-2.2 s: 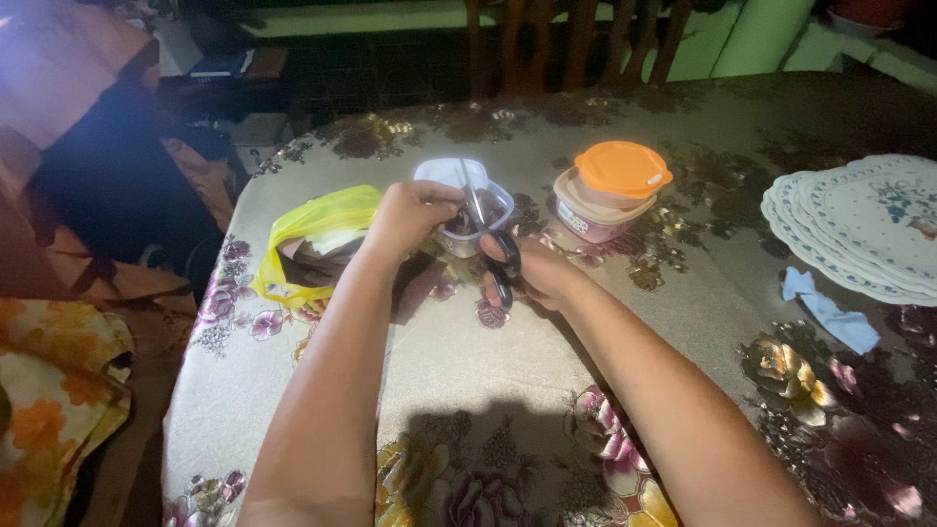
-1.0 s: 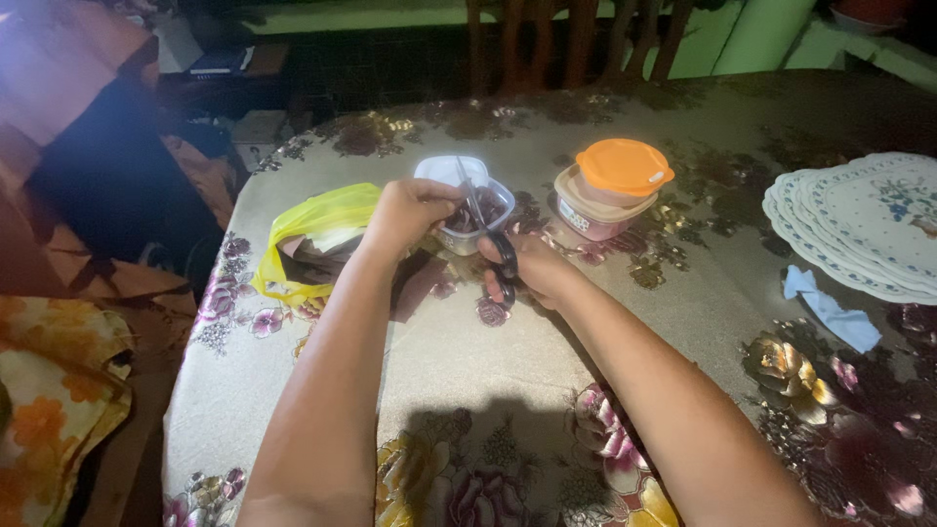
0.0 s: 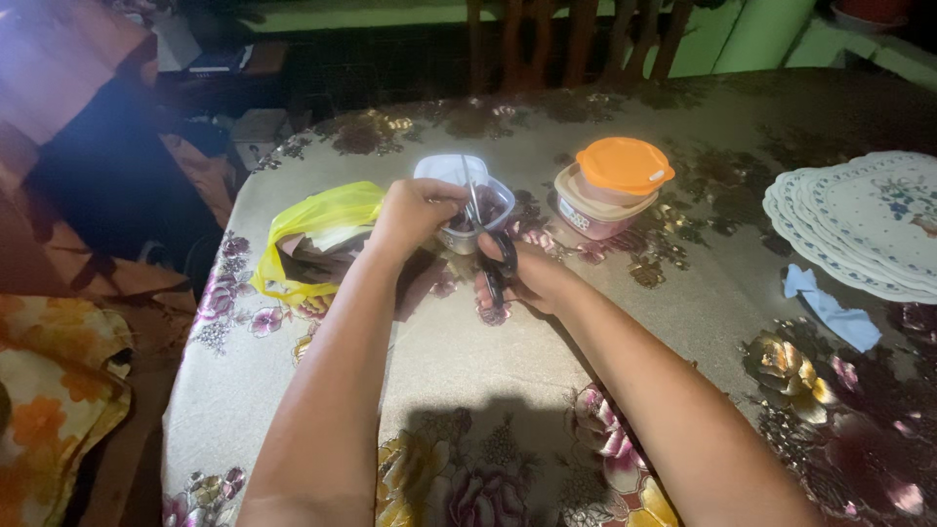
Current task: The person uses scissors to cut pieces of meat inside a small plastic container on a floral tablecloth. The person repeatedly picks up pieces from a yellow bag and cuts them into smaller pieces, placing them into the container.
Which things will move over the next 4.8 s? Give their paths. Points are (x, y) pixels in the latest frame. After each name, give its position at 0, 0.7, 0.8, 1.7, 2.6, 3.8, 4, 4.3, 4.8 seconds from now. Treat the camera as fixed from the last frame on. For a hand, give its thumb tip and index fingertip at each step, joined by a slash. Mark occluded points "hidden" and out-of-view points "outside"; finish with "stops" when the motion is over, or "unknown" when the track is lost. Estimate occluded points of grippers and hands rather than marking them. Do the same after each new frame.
strip of dark meat: (464, 202) (463, 195) (465, 193) (465, 198) (454, 190) stops
left hand: (454, 209)/(463, 195) (450, 210)/(457, 192) (450, 208)/(456, 191) (453, 207)/(462, 188) (446, 199)/(453, 180) (447, 201)/(450, 183) (443, 195)/(446, 176) (447, 201)/(451, 185) (447, 199)/(450, 188)

